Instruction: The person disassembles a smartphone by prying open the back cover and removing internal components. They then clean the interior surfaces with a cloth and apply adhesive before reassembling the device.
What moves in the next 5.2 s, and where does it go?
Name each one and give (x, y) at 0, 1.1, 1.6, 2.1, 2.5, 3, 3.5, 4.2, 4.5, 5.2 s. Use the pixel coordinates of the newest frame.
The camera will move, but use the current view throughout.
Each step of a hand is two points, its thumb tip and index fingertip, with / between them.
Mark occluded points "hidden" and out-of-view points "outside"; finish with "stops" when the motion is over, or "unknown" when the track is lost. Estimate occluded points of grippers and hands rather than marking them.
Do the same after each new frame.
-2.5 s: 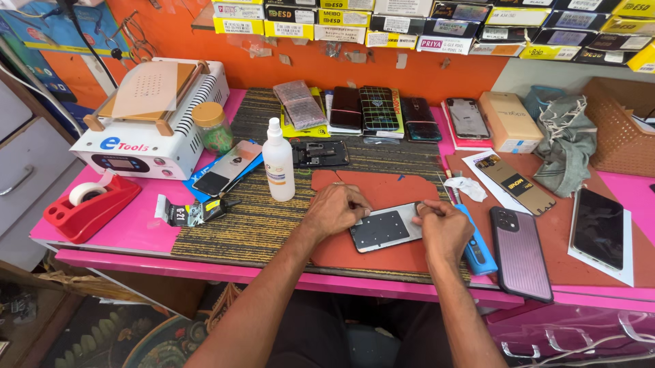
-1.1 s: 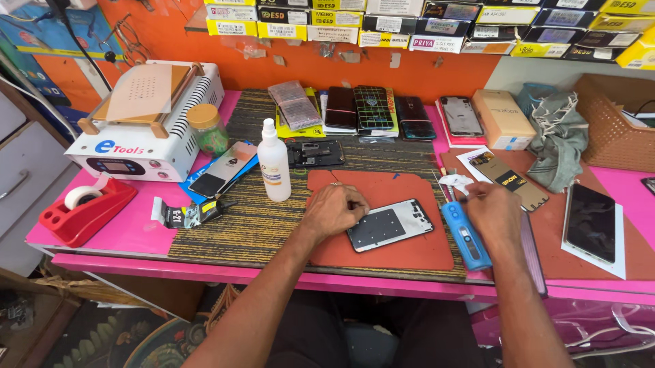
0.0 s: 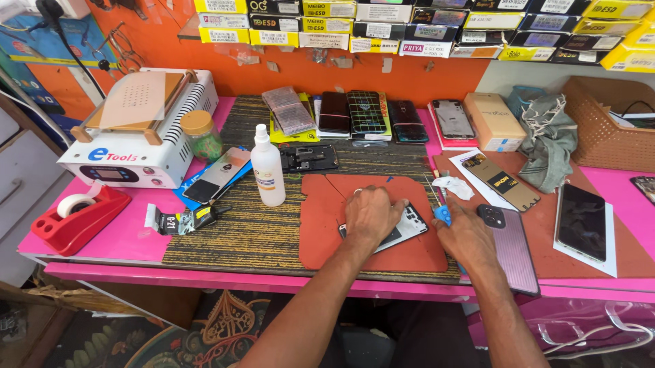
opened silver and black phone frame: (393, 228) (393, 229) (394, 229) (398, 226) (389, 225) (377, 217) stops
blue electric rotary tool: (445, 219) (445, 220) (445, 220) (459, 239) (467, 242) (481, 269) (469, 264) (470, 265) (470, 264) (465, 260)
left hand: (402, 204)/(382, 207) (386, 201)/(385, 202) (392, 201)/(382, 203) (405, 256)/(386, 201) (372, 238)/(399, 189) (355, 189)/(347, 181) (351, 194)/(349, 181) stops
right hand: (435, 221)/(452, 196) (435, 222)/(452, 196) (434, 223)/(452, 198) (440, 220)/(459, 208) (463, 204)/(447, 215) (451, 256)/(452, 240) (453, 263)/(459, 245) (452, 264)/(458, 246) (452, 262)/(459, 246) (448, 260)/(448, 237)

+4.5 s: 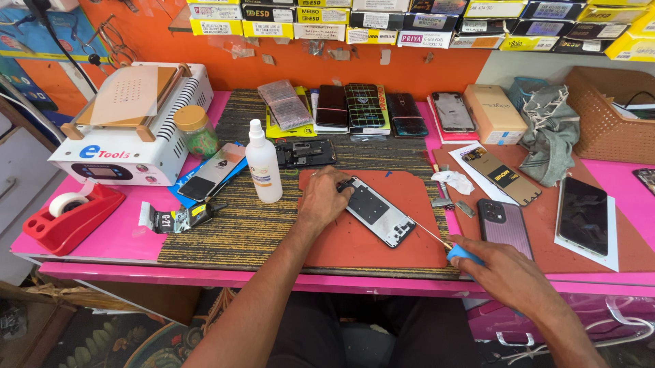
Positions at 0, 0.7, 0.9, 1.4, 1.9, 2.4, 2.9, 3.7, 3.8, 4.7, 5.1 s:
opened silver and black phone frame: (377, 212) (377, 212) (377, 211) (376, 211) (377, 213) (377, 217) (368, 214) (365, 192) (365, 192) (378, 211) (382, 216)
blue electric rotary tool: (471, 260) (466, 256) (466, 257) (466, 257) (460, 227) (462, 183) (423, 176) (436, 188) stops
left hand: (350, 191)/(348, 178) (351, 191)/(347, 179) (350, 190)/(348, 177) (350, 191)/(347, 179) (356, 189)/(347, 170) (357, 189)/(342, 180) (345, 181)/(346, 181) (335, 170)/(334, 171) (335, 170)/(334, 171) (374, 234)/(368, 195) (379, 238)/(370, 195)
right hand: (453, 258)/(460, 242) (448, 256)/(449, 233) (446, 257)/(446, 232) (450, 256)/(451, 232) (442, 224)/(455, 195) (444, 170)/(459, 151) (407, 181)/(418, 161) (337, 222)/(341, 220) (338, 224)/(345, 223) (381, 166)/(385, 168) (372, 179)/(373, 178)

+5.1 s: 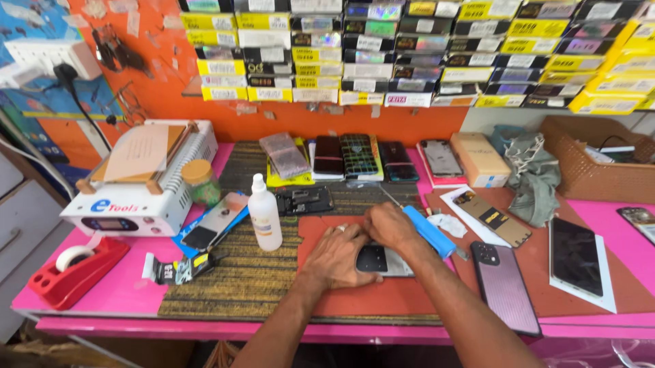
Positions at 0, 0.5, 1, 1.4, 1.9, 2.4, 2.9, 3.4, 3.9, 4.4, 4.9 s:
opened silver and black phone frame: (379, 261) (379, 260) (379, 261) (379, 260) (381, 259) (384, 263) (381, 281) stops
small metal scraper blade: (462, 254) (462, 254) (462, 254) (462, 254) (436, 249) (413, 245) (390, 240) stops
left hand: (377, 283)/(366, 240) (378, 285)/(365, 240) (379, 286)/(366, 240) (379, 285)/(367, 243) (380, 286)/(366, 243) (384, 289)/(366, 248) (376, 267)/(363, 260) (363, 262)/(365, 257) stops
right hand: (368, 224)/(369, 223) (370, 227)/(373, 227) (374, 228)/(372, 228) (384, 226)/(374, 221) (446, 231)/(468, 239) (455, 229)/(469, 230) (393, 244)/(394, 238) (391, 241)/(392, 238) stops

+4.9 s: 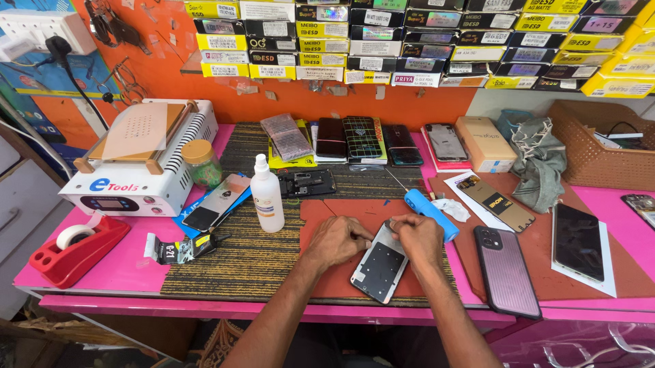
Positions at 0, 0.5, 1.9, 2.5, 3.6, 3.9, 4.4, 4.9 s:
small metal scraper blade: (391, 227) (391, 226) (385, 230) (389, 228) (379, 241) stops
right hand: (394, 224)/(393, 220) (394, 222)/(393, 218) (391, 231)/(387, 225) (394, 227)/(390, 223) (382, 241)/(378, 235) stops

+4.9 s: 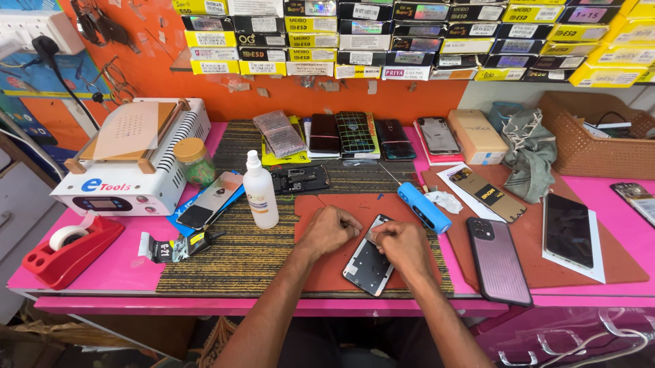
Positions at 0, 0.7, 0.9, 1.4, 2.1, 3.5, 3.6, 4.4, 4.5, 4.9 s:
small metal scraper blade: (372, 236) (366, 244) (364, 245) (361, 251) (355, 257) (347, 267) (348, 266) (346, 269) (350, 263) (353, 261)
right hand: (380, 236)/(373, 230) (375, 244)/(368, 237) (373, 245)/(367, 239) (369, 249)/(365, 243) (364, 256)/(360, 252) (356, 265)/(352, 260) (355, 266)/(351, 261) (351, 267)/(349, 260) (358, 264)/(354, 259) (360, 260)/(355, 255)

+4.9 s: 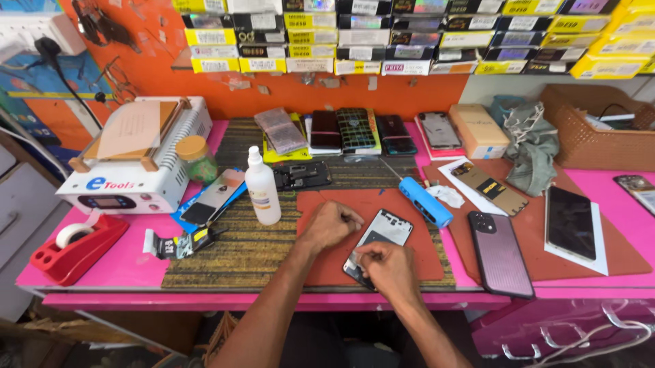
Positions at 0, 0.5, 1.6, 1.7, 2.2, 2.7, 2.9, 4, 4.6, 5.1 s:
small crumpled white cloth: (446, 195) (446, 195) (446, 195) (446, 195) (446, 195) (446, 195) (439, 188) (379, 212) (325, 226) (351, 226)
small metal scraper blade: (355, 257) (356, 256) (361, 253) (365, 250) (384, 235) (402, 221) (405, 224) (405, 224) (405, 224) hidden
left hand: (354, 226)/(358, 222) (356, 226)/(361, 222) (360, 226)/(363, 226) (372, 226)/(367, 225) (373, 266)/(379, 235) (331, 205)/(331, 203) (314, 204)/(319, 206) (316, 207)/(313, 212) (341, 256)/(325, 184) (343, 258)/(325, 185)
right hand: (362, 255)/(357, 251) (362, 254)/(358, 250) (367, 251)/(361, 246) (401, 228)/(397, 222) (433, 200)/(433, 190) (405, 217)/(404, 213) (443, 194)/(436, 185) (380, 222)/(375, 208) (333, 230)/(326, 224) (358, 225)/(354, 221)

